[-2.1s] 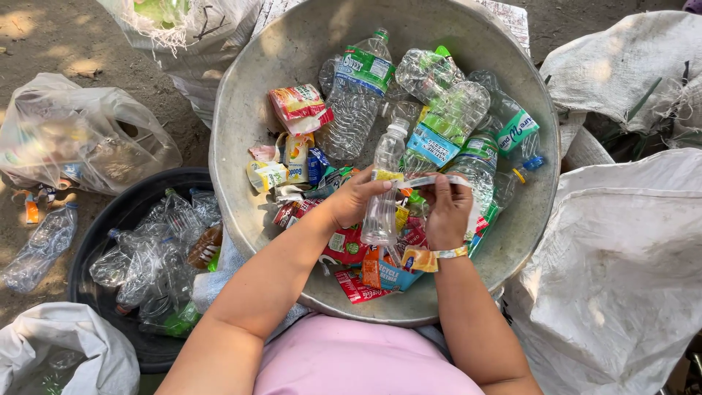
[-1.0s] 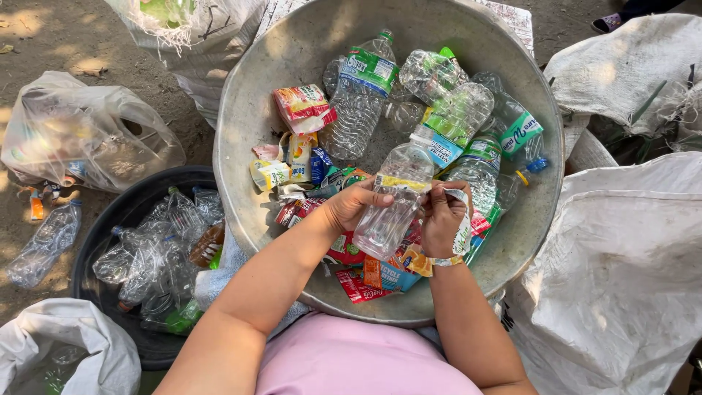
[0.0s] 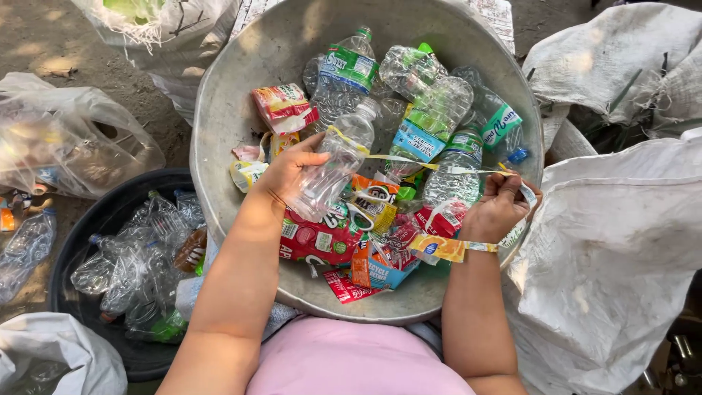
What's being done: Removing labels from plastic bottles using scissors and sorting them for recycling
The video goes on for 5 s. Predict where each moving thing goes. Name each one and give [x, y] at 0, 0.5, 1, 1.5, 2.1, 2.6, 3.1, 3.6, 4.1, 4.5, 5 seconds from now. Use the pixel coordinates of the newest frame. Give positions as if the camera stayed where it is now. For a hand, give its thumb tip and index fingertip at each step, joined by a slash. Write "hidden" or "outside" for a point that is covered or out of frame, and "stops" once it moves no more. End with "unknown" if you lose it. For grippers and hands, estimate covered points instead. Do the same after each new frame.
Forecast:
small clear bottle with white neck: [333, 163] [349, 221] [336, 172] [312, 130] [307, 128] [300, 125] [306, 125] [301, 125] [284, 119] [292, 116] [285, 115]
yellow and white label strip: [513, 184] [588, 197] [563, 234] [450, 187] [432, 161] [424, 167] [424, 167] [424, 167] [424, 167] [424, 167] [444, 213]
white-handled scissors: [360, 213] [360, 213] [360, 213] [360, 213] [360, 213] [361, 210] [407, 204] [412, 210] [368, 220] [361, 213] [361, 213]
left hand: [326, 159]/[338, 130] [344, 216]/[378, 193] [331, 169]/[340, 137] [308, 133]/[296, 113] [306, 126]/[292, 113] [303, 126]/[291, 115] [308, 129]/[293, 117] [300, 132]/[296, 119] [292, 127]/[274, 113] stops
right hand: [522, 179]/[525, 181] [597, 188]/[599, 190] [623, 140]/[631, 151] [423, 210]/[413, 204] [397, 198]/[390, 188] [380, 214]/[385, 199] [436, 212]/[447, 195] [458, 227]/[440, 192] [376, 242]/[388, 223] [443, 209]/[478, 159] [485, 238]/[485, 234]

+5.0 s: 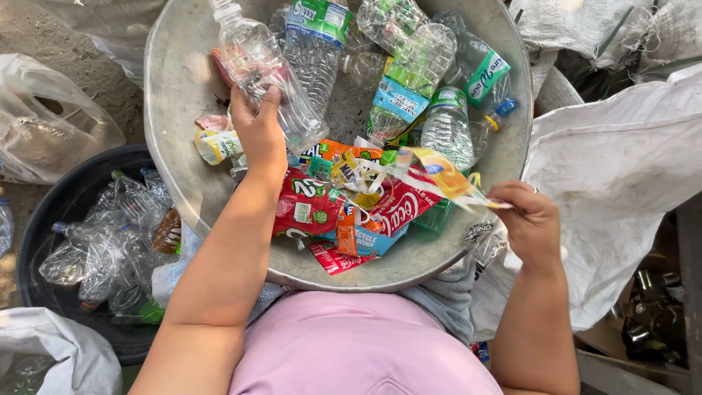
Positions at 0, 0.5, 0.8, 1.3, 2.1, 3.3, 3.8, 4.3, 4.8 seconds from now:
small clear bottle with white neck: [264, 77] [274, 78] [276, 77] [300, 80] [176, 149] hidden hidden hidden hidden
yellow and white label strip: [448, 180] [499, 226] [505, 313] hidden hidden hidden hidden hidden hidden
white-handled scissors: [356, 179] [356, 179] [356, 179] [356, 179] [356, 179] [356, 179] [356, 179] [348, 164] [354, 167]
left hand: [276, 89]/[254, 72] [279, 95]/[260, 73] [278, 88]/[262, 68] [296, 84]/[283, 61] [167, 164]/[129, 113] [279, 300]/[278, 283] [348, 206]/[337, 192] [334, 180]/[331, 164] [333, 180]/[336, 178]
right hand: [485, 203]/[486, 198] [553, 273]/[547, 266] [565, 375]/[566, 381] [501, 292]/[517, 277] [355, 248]/[341, 192] [360, 276]/[374, 252] [359, 244]/[372, 225] [364, 159]/[354, 148] [375, 198]/[369, 186]

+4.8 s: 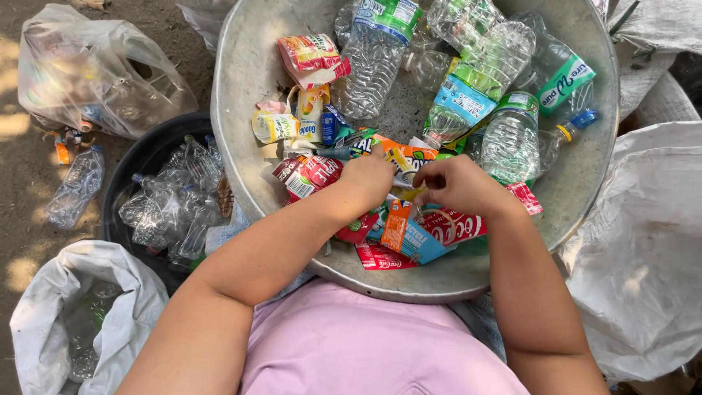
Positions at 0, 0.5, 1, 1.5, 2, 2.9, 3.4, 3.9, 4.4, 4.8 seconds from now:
white-handled scissors: [401, 167] [403, 127] [428, 122] [461, 121] [506, 107] [430, 162] [414, 156] [426, 149] [425, 147] [421, 145]
large ribbed clear bottle with green neck ring: [376, 49] [376, 49] [376, 49] [376, 49] [386, 51] [410, 90] [393, 95] [408, 99] stops
green and blue drinking water label: [387, 15] [387, 15] [387, 15] [387, 15] [393, 21] [413, 77] [398, 76] [413, 89] stops
left hand: [379, 178]/[383, 175] [394, 134]/[395, 124] [415, 116]/[422, 113] [457, 100]/[464, 94] [376, 59]/[352, 41] [390, 135]/[374, 120] [378, 134]/[368, 122] [391, 147]/[374, 129] stops
right hand: [420, 202]/[415, 188] [444, 143]/[435, 133] [463, 146]/[458, 110] [459, 149]/[477, 117] [467, 131]/[488, 114] [437, 217]/[403, 212] [423, 194]/[391, 198] [421, 184]/[404, 191] [413, 179]/[408, 194] [410, 179]/[409, 195]

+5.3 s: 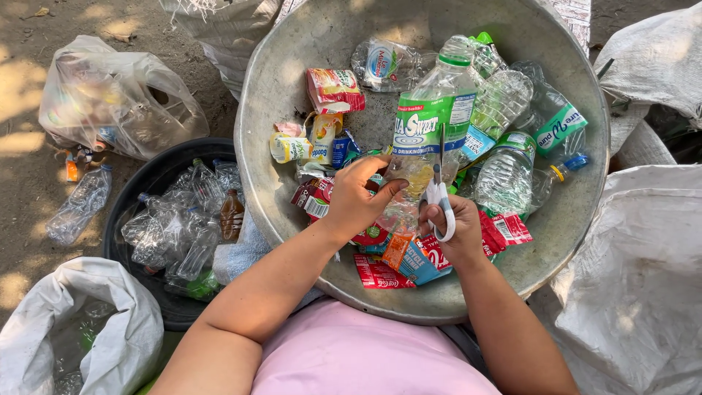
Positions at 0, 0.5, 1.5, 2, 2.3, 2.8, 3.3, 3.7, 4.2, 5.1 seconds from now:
white-handled scissors: [438, 173] [449, 173] [457, 177] [455, 177] [451, 176] [460, 170] [461, 167] [465, 170] [483, 170] [480, 165]
large ribbed clear bottle with green neck ring: [429, 134] [440, 144] [444, 148] [443, 147] [439, 142] [444, 149] [446, 146] [447, 148] [460, 149] [462, 142]
green and blue drinking water label: [433, 123] [445, 133] [450, 135] [447, 136] [442, 132] [449, 139] [451, 134] [452, 137] [466, 136] [465, 126]
left hand: [405, 179]/[395, 161] [407, 185]/[403, 170] [412, 189]/[407, 174] [413, 189]/[405, 173] [410, 183]/[404, 168] [414, 189]/[409, 174] [415, 190]/[410, 173] [416, 191]/[411, 173] [418, 193]/[415, 180] [414, 190]/[414, 178]
right hand: [428, 203]/[423, 219] [444, 202]/[424, 214] [447, 206]/[431, 216] [458, 215]/[425, 214] [455, 216]/[420, 216] [458, 207]/[427, 211] [456, 203]/[432, 210] [459, 208]/[434, 215] [492, 215]/[440, 210] [475, 198]/[448, 213]

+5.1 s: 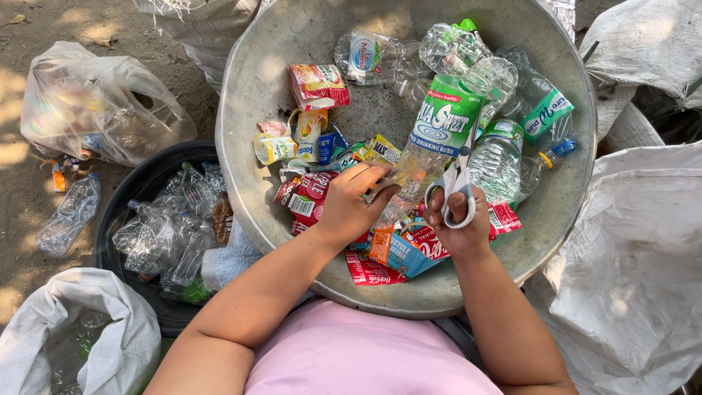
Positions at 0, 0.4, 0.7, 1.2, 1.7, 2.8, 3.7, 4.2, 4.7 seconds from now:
white-handled scissors: [463, 156] [466, 158] [468, 161] [471, 158] [491, 163] [508, 143] [491, 155] [455, 147] [393, 178]
large ribbed clear bottle with green neck ring: [441, 134] [437, 138] [438, 140] [441, 146] [427, 142] [309, 121] [313, 131] stops
green and blue drinking water label: [448, 117] [444, 122] [446, 127] [449, 134] [424, 138] [393, 139] stops
crumpled Le Minerale bottle: [377, 59] [377, 59] [377, 59] [377, 59] [377, 59] [377, 59] [391, 65] [378, 20] [342, 75]
left hand: [398, 185]/[397, 173] [397, 184]/[396, 172] [396, 186]/[396, 173] [398, 187]/[400, 176] [393, 179]/[390, 166] [299, 131]/[266, 117] [352, 57]/[357, 49] [356, 31]/[347, 23] [366, 137]/[331, 97]
right hand: [459, 189]/[435, 206] [471, 200]/[433, 209] [480, 206]/[432, 206] [477, 200]/[433, 205] [493, 212]/[435, 190] [509, 180]/[457, 175] [488, 195]/[446, 190] [458, 189]/[422, 191] [396, 208]/[396, 227]

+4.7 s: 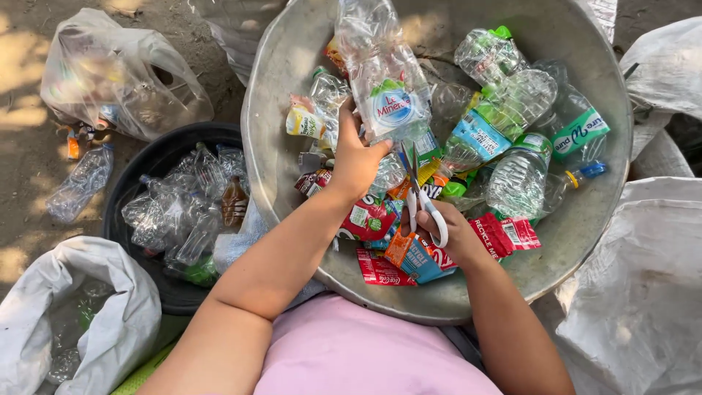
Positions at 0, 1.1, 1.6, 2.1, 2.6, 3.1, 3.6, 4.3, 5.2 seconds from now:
white-handled scissors: [414, 181] [419, 176] [419, 175] [420, 176] [417, 175] [428, 175] [427, 174] [432, 175] [436, 174]
crumpled Le Minerale bottle: [381, 71] [399, 95] [401, 95] [400, 94] [398, 96] [413, 97] [411, 97] [417, 97] [427, 101]
left hand: [389, 137]/[359, 93] [412, 171]/[406, 148] [411, 166]/[407, 145] [409, 166]/[405, 147] [410, 167]/[405, 146] [413, 173]/[412, 155] [412, 171]/[410, 154] [414, 174]/[414, 153] [414, 179]/[416, 156]
right hand: [414, 211]/[411, 230] [421, 206]/[407, 223] [419, 203]/[416, 222] [420, 206]/[418, 219] [418, 206]/[420, 220] [425, 203]/[424, 218] [425, 206]/[426, 219] [433, 204]/[430, 217] [436, 202]/[429, 218]

